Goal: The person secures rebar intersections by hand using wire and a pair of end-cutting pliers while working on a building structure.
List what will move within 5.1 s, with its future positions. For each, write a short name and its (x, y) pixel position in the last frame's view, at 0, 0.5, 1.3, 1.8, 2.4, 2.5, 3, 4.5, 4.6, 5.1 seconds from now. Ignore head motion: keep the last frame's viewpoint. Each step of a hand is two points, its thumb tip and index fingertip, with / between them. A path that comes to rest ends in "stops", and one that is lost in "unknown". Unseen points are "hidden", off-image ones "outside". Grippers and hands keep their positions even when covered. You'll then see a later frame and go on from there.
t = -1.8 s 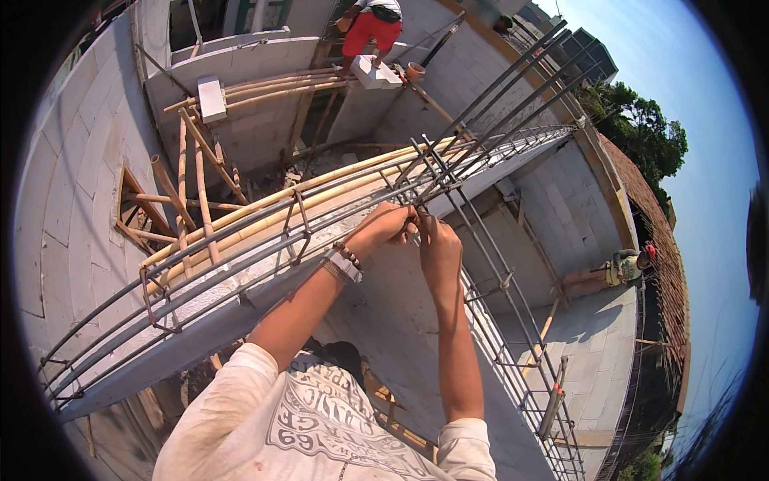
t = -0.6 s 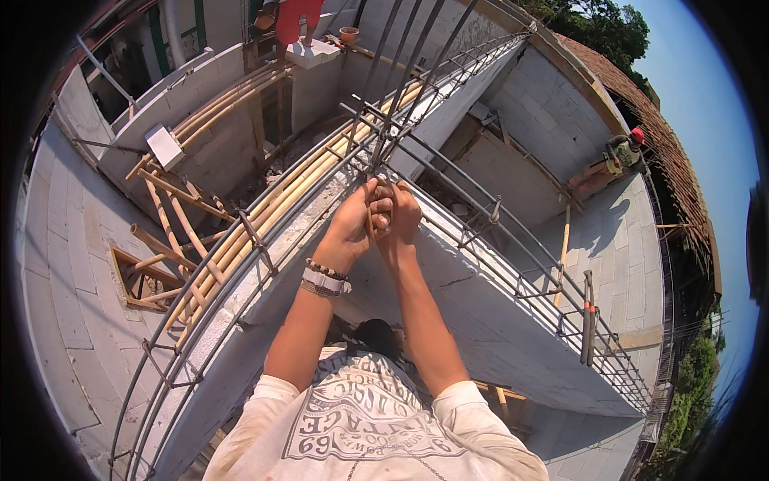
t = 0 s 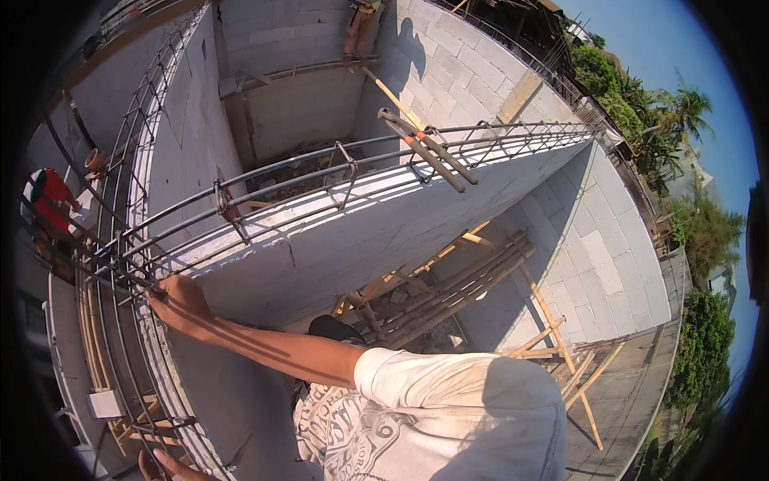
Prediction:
left hand: (150, 443)/(135, 444) (163, 414)/(155, 433) (163, 421)/(141, 430) (172, 420)/(151, 429) (166, 416)/(150, 426) (166, 416)/(151, 426) (163, 419)/(149, 431) (154, 412)/(180, 448) (154, 412)/(170, 446) (252, 217)/(227, 231)
right hand: (151, 292)/(165, 302) (148, 286)/(156, 305) (157, 274)/(159, 289) (160, 301)/(145, 269) (157, 236)/(158, 212) (161, 235)/(162, 213) (168, 235)/(168, 215) (159, 244)/(160, 222) (159, 248)/(160, 227) (139, 235)/(162, 221)

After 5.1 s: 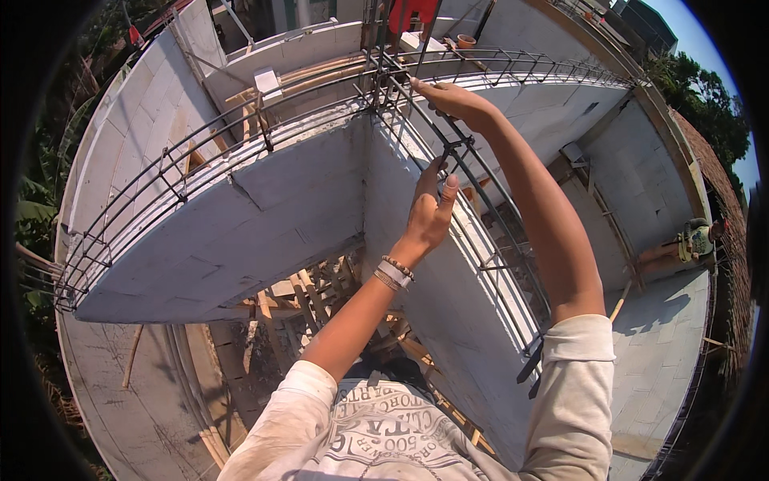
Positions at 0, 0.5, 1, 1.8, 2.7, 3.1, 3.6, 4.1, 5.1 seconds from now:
left hand: (455, 181)/(440, 168) (474, 164)/(451, 166) (472, 165)/(449, 171) (458, 151)/(449, 163) (463, 159)/(452, 172) (457, 153)/(447, 167) (458, 160)/(447, 175) (458, 160)/(451, 176) (438, 157)/(439, 163)
right hand: (413, 88)/(432, 110) (466, 133)/(454, 141) (465, 139)/(457, 145) (480, 161)/(486, 189) (484, 170)/(487, 196) (480, 170)/(478, 194) (480, 172)/(484, 200) (480, 172)/(484, 198) (475, 180)/(469, 200)

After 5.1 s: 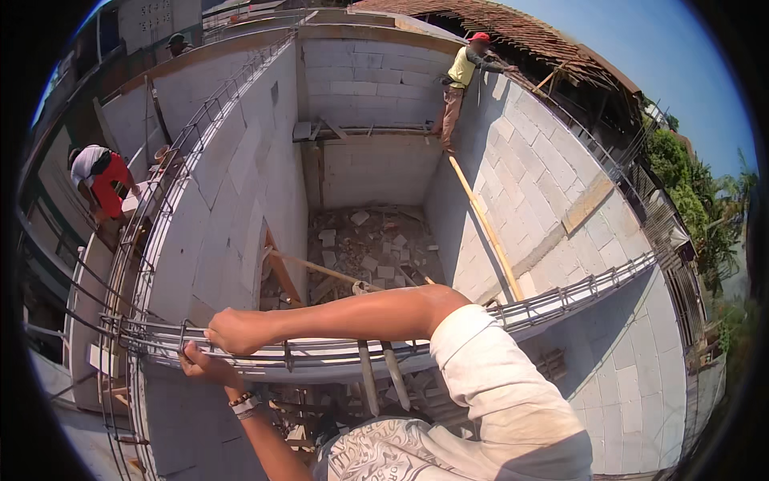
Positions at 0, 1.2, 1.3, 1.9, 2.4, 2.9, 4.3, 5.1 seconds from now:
end-cutting pliers with orange-banded grey handles: (375, 345) (375, 345) (375, 345) (375, 345) (375, 345) (375, 345) (442, 364) (383, 461)
left hand: (187, 343)/(195, 340) (178, 342)/(170, 331) (178, 342)/(173, 331) (191, 339)/(201, 340) (188, 333)/(199, 333) (190, 323)/(202, 326) (195, 327)/(205, 335) (195, 330)/(192, 332)
right hand: (210, 335)/(228, 342) (199, 332)/(213, 332) (196, 335)/(218, 333) (208, 321)/(233, 331) (205, 321)/(229, 323) (257, 323)/(245, 299) (444, 367)/(425, 348) outside

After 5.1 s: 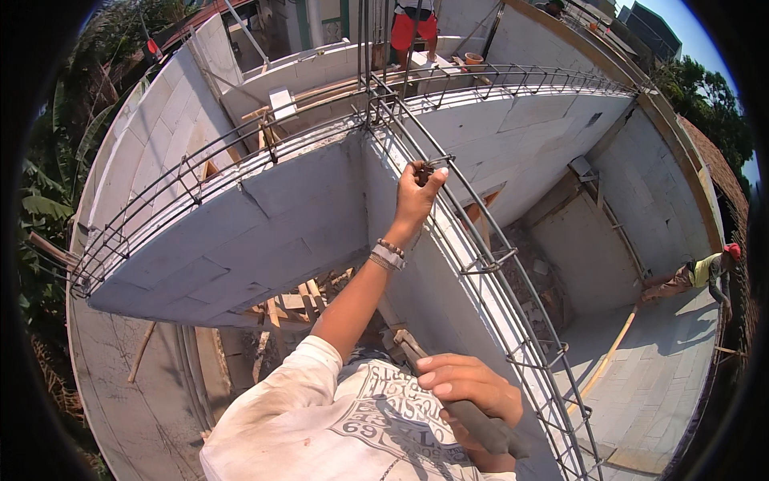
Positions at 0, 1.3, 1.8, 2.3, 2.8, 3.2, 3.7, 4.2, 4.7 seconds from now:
end-cutting pliers with orange-banded grey handles: (454, 394) (395, 475) (391, 462) stops
left hand: (445, 169)/(431, 167) (433, 158)/(425, 167) (435, 160)/(427, 164) (429, 155)/(425, 170) (432, 158)/(426, 170) (429, 154)/(426, 160) (423, 156)/(420, 166) (417, 153)/(416, 163) (422, 156)/(422, 168)
right hand: (432, 413)/(432, 395) (452, 461)/(421, 442) (512, 336)/(548, 292) (577, 412)/(599, 375) (459, 239)/(490, 206) (446, 203)/(452, 194) (432, 209)/(439, 196) (426, 206)/(434, 194) (435, 206)/(438, 196)

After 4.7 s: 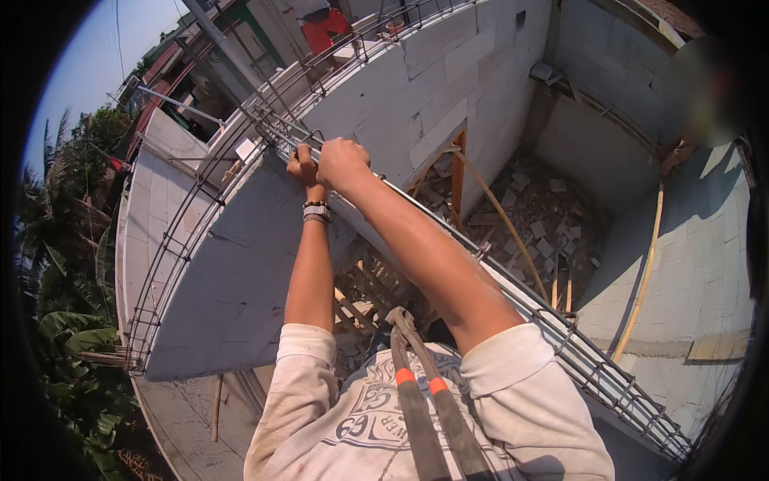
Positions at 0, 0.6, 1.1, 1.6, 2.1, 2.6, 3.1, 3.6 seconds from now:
end-cutting pliers with orange-banded grey handles: (427, 396) (427, 396) (427, 396) (416, 409) (462, 442) (465, 419) (481, 413) (489, 402)
left hand: (306, 142)/(315, 150) (312, 150)/(321, 158) (307, 150)/(315, 145) (310, 147)/(318, 148) (317, 157)/(330, 161) (314, 155)/(325, 161) (343, 198)/(331, 177) (433, 376)/(464, 332)
right hand: (328, 174)/(333, 164) (338, 189)/(345, 174) (534, 269)/(527, 213) (372, 437)/(362, 425) (445, 452)/(458, 433) (450, 410)/(445, 388) (436, 381)/(449, 372) (440, 380)/(466, 377)

